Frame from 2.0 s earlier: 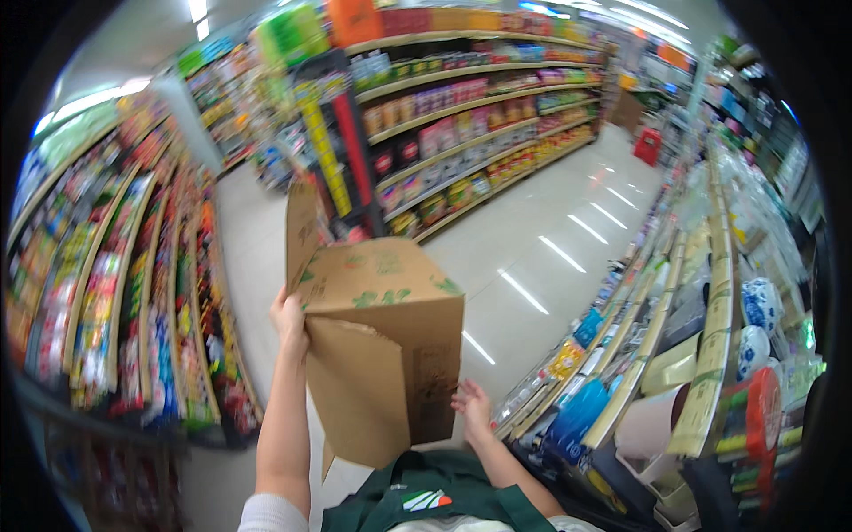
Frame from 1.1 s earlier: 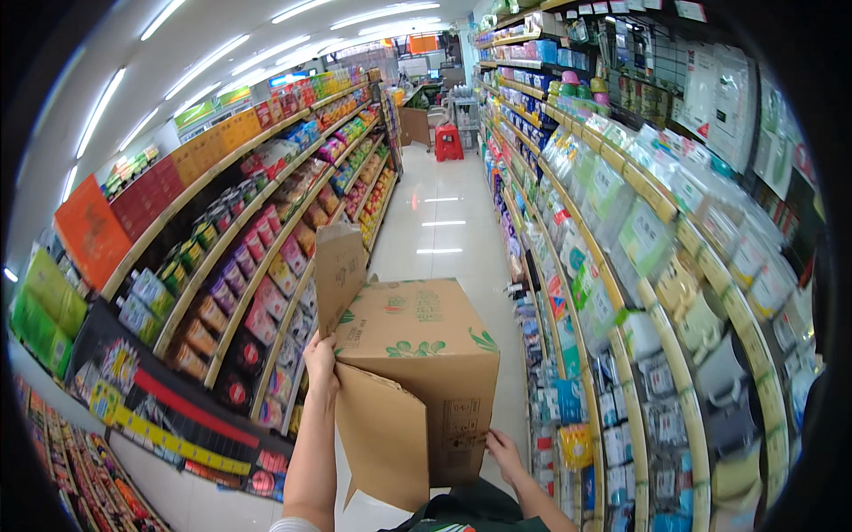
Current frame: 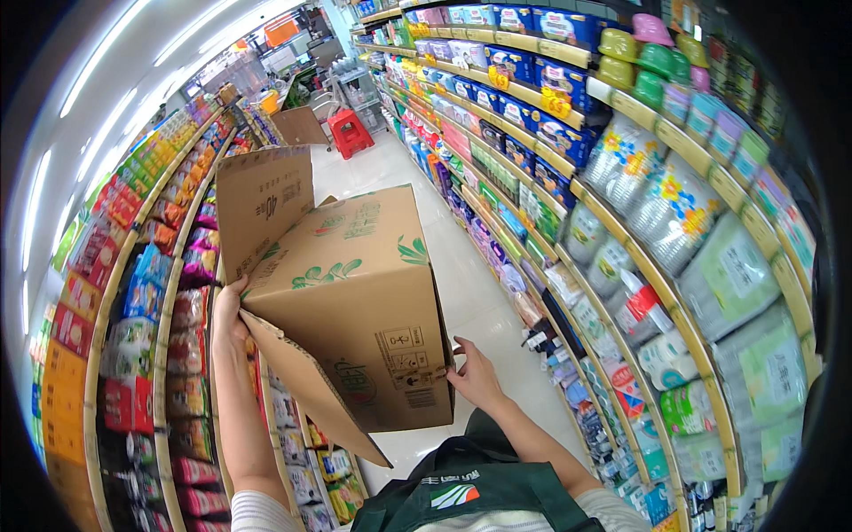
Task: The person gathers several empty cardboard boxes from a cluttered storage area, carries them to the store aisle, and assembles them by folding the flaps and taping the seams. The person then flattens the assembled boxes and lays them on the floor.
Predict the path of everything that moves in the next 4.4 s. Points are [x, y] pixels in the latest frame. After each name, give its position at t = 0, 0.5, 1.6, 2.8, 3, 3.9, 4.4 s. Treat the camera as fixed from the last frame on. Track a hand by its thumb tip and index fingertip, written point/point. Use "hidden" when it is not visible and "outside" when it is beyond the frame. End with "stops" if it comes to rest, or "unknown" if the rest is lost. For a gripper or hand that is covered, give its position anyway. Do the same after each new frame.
brown cardboard box with green print: [349, 306] [319, 211] [332, 123] [302, 71] [290, 67] [248, 99] [237, 131]
left hand: [244, 273]/[254, 269] [253, 172]/[263, 181] [310, 114]/[314, 124] [287, 66]/[283, 73] [277, 64]/[273, 70] [233, 99]/[232, 106] [215, 142]/[214, 146]
right hand: [453, 366]/[454, 348] [369, 202]/[374, 212] [363, 104]/[367, 108] [324, 53]/[327, 56] [312, 49]/[313, 51] [259, 88]/[258, 90] [237, 124]/[238, 125]

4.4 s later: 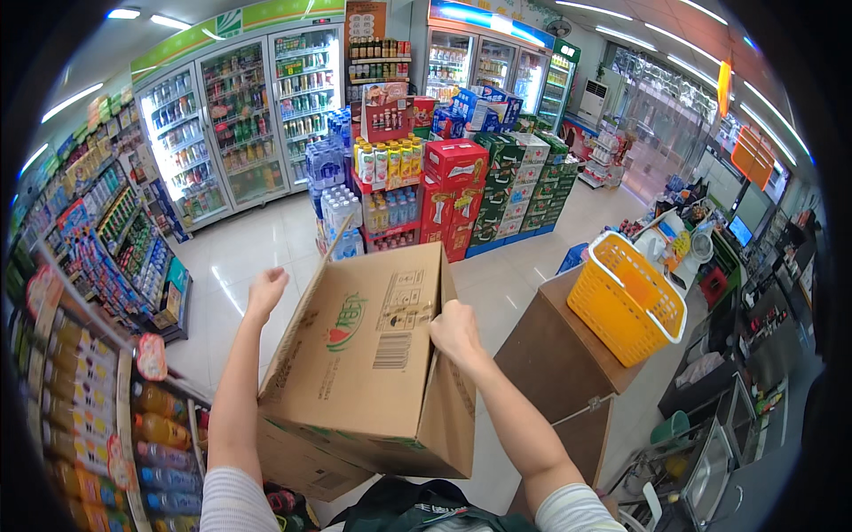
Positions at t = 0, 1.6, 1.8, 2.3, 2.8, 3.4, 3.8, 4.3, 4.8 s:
brown cardboard box with green print: [366, 366] [417, 220] [422, 217] [422, 201] [424, 188] stops
small mint-green box cutter: hidden hidden hidden [459, 211] [447, 191] [453, 193] [453, 191] [456, 195] [452, 203]
left hand: [288, 268]/[282, 271] [406, 208]/[401, 213] [410, 207]/[406, 212] [419, 202]/[414, 207] [420, 196]/[415, 200] [422, 197]/[417, 202] stops
right hand: [435, 316]/[443, 319] [411, 345]/[415, 355] [411, 351]/[415, 359] [458, 215]/[457, 215] [446, 192]/[449, 196] [453, 195]/[455, 196] [454, 196]/[453, 192] [456, 198]/[459, 195] [452, 208]/[456, 206]

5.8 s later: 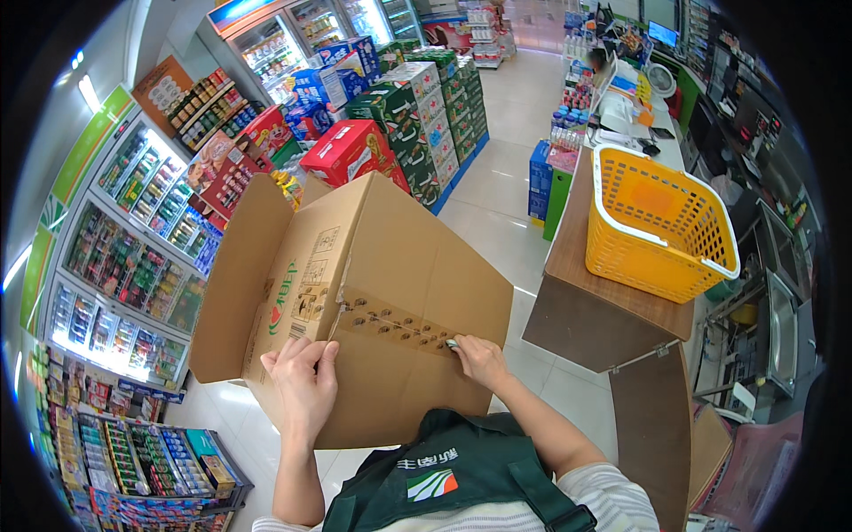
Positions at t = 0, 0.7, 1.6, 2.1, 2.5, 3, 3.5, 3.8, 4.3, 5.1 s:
brown cardboard box with green print: [357, 309] [379, 317] [383, 319] [367, 315] [375, 321] [373, 344] [367, 355] [374, 366] [379, 372] [380, 374]
small mint-green box cutter: [453, 344] [488, 349] [480, 360] [438, 325] [410, 323] [378, 350] [368, 343] [458, 316] [466, 321] [467, 332]
left hand: [332, 345]/[329, 355] [320, 352]/[314, 365] [339, 358]/[335, 370] [335, 356]/[334, 365] [324, 363]/[317, 343] [338, 370]/[333, 386] [360, 360]/[361, 379] [363, 376]/[361, 392] [356, 392]/[356, 404] [356, 393]/[356, 406]
right hand: [457, 349]/[458, 342] [492, 355]/[494, 351] [486, 365]/[489, 360] [440, 328]/[440, 330] [403, 330]/[408, 328] [376, 358]/[385, 355] [368, 352]/[375, 352] [456, 325]/[457, 326] [466, 323]/[473, 329] [467, 335]/[475, 339]

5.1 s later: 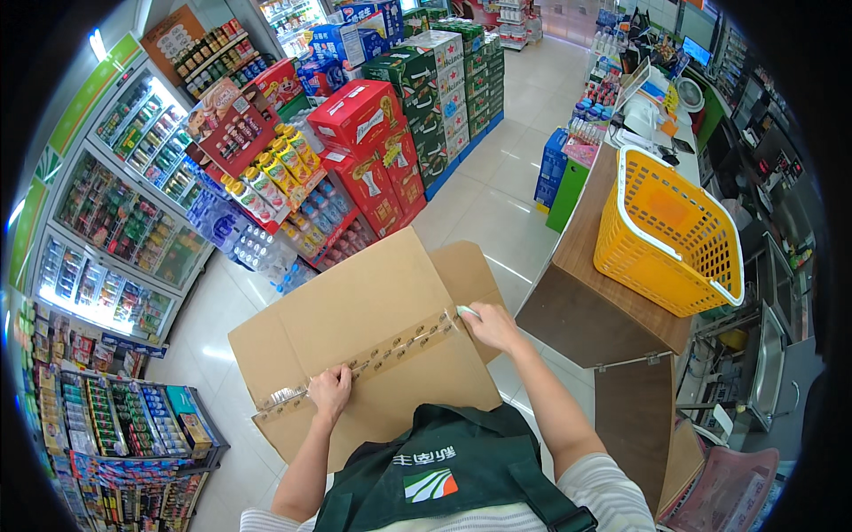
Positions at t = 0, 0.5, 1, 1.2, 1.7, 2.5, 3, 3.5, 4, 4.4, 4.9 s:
brown cardboard box with green print: [370, 346] [360, 349] [357, 355] [356, 353] [360, 344] [304, 377] [289, 389] [308, 341] [389, 313] [411, 284] [361, 256]
small mint-green box cutter: [466, 313] [439, 324] [418, 345] [430, 342] [542, 306] [424, 428] hidden hidden hidden hidden hidden
left hand: [343, 365]/[342, 378] [350, 362]/[349, 377] [356, 363]/[354, 380] [359, 362]/[356, 379] [331, 366]/[331, 380] [168, 364]/[173, 371] [180, 390]/[187, 399] [276, 373]/[278, 387] [380, 369]/[360, 384] [371, 329]/[356, 342] [342, 319]/[335, 329]
right hand: [466, 316]/[473, 321] [446, 331]/[457, 329] [427, 346]/[431, 341] [441, 342]/[440, 336] [543, 306]/[549, 304] [429, 436]/[426, 431] [429, 429]/[437, 428] [414, 308]/[416, 318] [436, 303]/[429, 276] [447, 213]/[453, 211] [422, 206]/[425, 202]

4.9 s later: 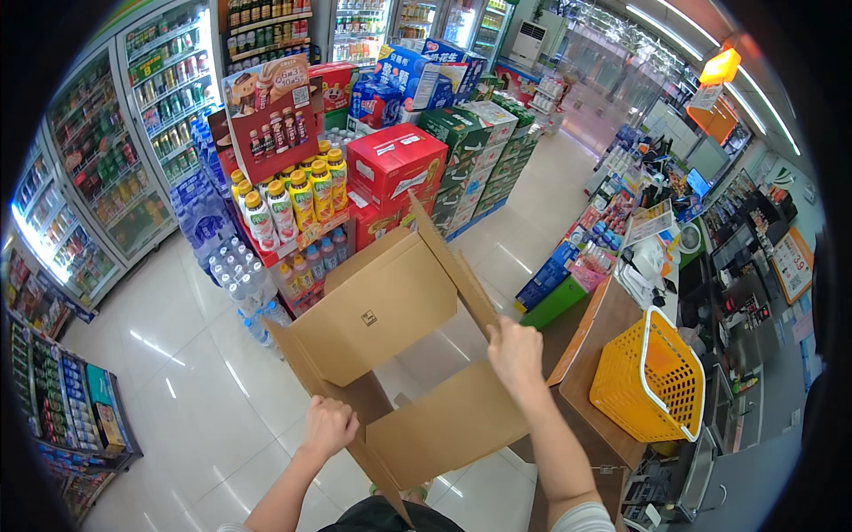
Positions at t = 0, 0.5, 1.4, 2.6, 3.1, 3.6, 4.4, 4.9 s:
brown cardboard box with green print: [406, 359] [410, 394] [407, 386] [380, 374] [403, 437] [400, 439] [401, 413] [387, 420]
left hand: [356, 415]/[346, 423] [371, 381]/[366, 380] [325, 408]/[309, 391] [224, 442]/[214, 430] [320, 407]/[308, 408] [316, 424]/[315, 433] [390, 447]/[383, 460] [402, 510]/[392, 514]
right hand: [496, 334]/[498, 328] [401, 451]/[406, 428] [483, 397]/[481, 393] [448, 411]/[447, 409] [402, 504]/[393, 481] [403, 506]/[394, 486] [423, 282]/[447, 289] [535, 278]/[533, 283]

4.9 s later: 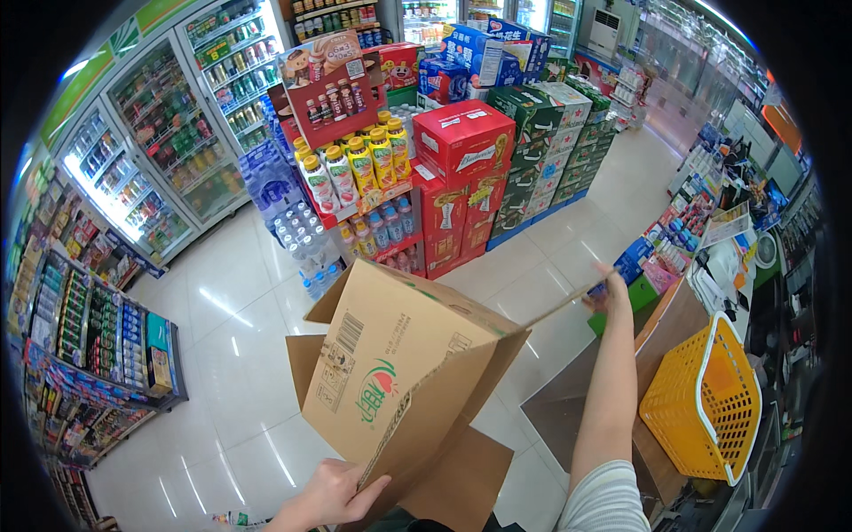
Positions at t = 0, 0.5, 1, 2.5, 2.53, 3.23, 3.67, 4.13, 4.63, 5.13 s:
brown cardboard box with green print: [406, 386] [411, 411] [426, 366] [322, 415] [321, 416] [384, 411] [405, 422] [404, 431] [391, 454] [396, 466]
left hand: [386, 481]/[374, 482] [311, 463]/[302, 473] [371, 442]/[332, 390] [299, 477]/[287, 488] [317, 477]/[304, 493] [404, 435]/[411, 428] [449, 468]/[449, 459] [458, 472]/[459, 462] [453, 491]/[446, 468] [452, 506]/[445, 482]
right hand: [597, 262]/[597, 270] [510, 317]/[506, 312] [330, 438]/[342, 427] [354, 428]/[359, 426] [351, 431]/[356, 430] [410, 472]/[420, 470] [438, 495]/[459, 500] [449, 503]/[471, 511] [455, 512]/[478, 518] [465, 503]/[474, 512]

